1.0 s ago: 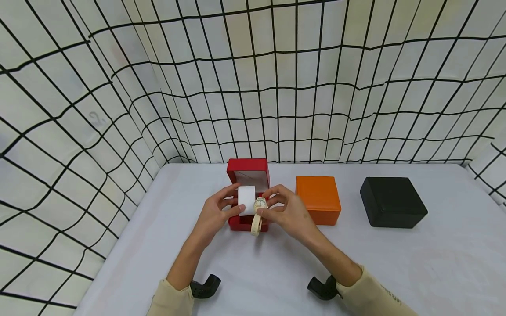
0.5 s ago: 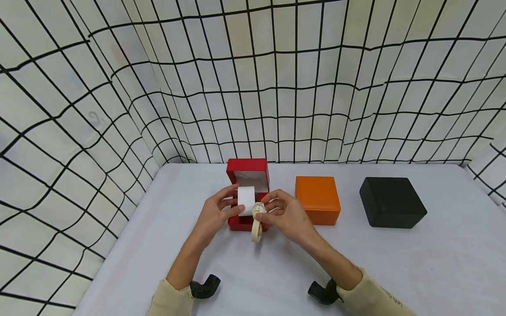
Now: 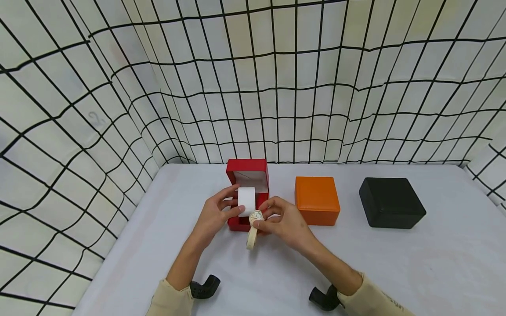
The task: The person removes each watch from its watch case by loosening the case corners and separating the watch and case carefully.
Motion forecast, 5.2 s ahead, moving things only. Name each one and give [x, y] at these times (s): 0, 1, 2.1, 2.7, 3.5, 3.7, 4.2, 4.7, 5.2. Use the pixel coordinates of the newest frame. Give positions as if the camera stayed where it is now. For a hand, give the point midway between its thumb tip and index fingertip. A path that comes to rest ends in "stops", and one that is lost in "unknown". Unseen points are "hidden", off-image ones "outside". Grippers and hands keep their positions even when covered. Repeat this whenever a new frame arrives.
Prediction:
cream wristwatch: [254, 228] [251, 237] [248, 247] [247, 251] stops
right hand: [246, 216] [243, 226] [241, 236] [239, 240] [241, 245] [240, 244] [246, 236] [249, 209] [248, 206]

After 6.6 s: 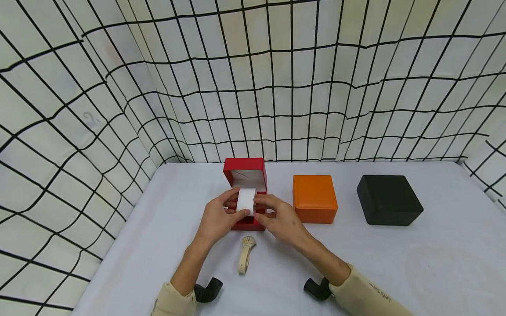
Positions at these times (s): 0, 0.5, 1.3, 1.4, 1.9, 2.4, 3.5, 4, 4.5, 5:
right hand: [244, 207] [243, 208] [244, 210] [244, 211] [244, 211] [243, 211] [244, 209] [244, 210] [248, 213] [266, 197]

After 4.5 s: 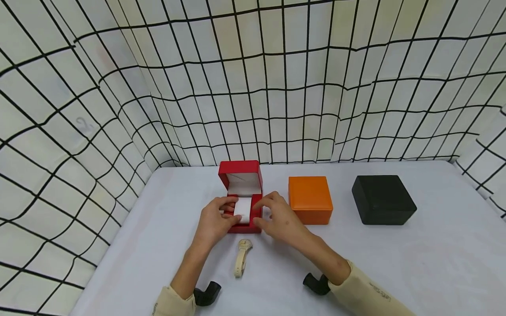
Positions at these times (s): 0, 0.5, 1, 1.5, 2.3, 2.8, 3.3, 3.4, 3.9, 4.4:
left hand: [230, 208] [231, 207] [260, 204] [272, 207] [283, 214] [284, 215] [285, 214] [286, 214] stops
right hand: [244, 215] [261, 199] [286, 190] [302, 190] [302, 193] [304, 193] [306, 198] stops

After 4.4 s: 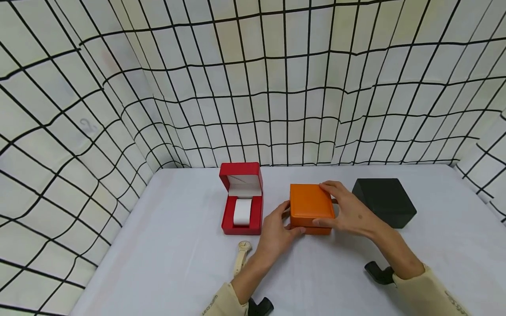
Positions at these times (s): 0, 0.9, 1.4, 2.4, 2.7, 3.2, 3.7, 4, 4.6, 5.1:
right hand: [306, 202] [306, 192] [306, 187] [306, 183] [305, 182] [305, 181] [303, 179] [301, 181] stops

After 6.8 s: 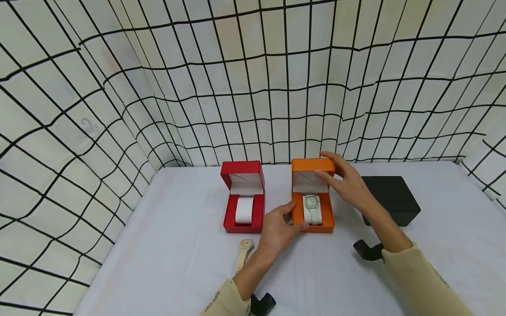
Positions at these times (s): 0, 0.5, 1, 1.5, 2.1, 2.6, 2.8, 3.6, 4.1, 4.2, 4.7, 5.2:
right hand: [308, 162] [317, 175] [319, 187] [310, 197] [304, 202] [302, 207] [301, 207] [301, 207] [302, 205] [302, 205] [303, 201] [304, 200]

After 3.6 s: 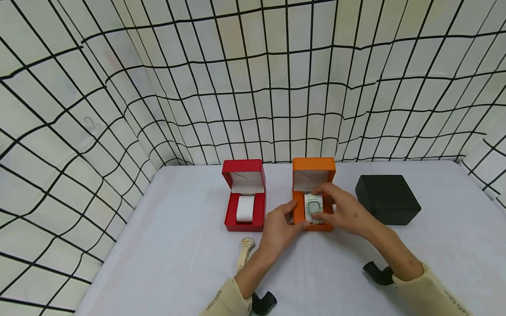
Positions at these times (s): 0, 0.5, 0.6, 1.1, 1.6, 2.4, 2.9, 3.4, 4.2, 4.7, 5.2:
left hand: [292, 211] [292, 210] [292, 211] [292, 212] [290, 204] [298, 191] [299, 195] [300, 198] [300, 200] stops

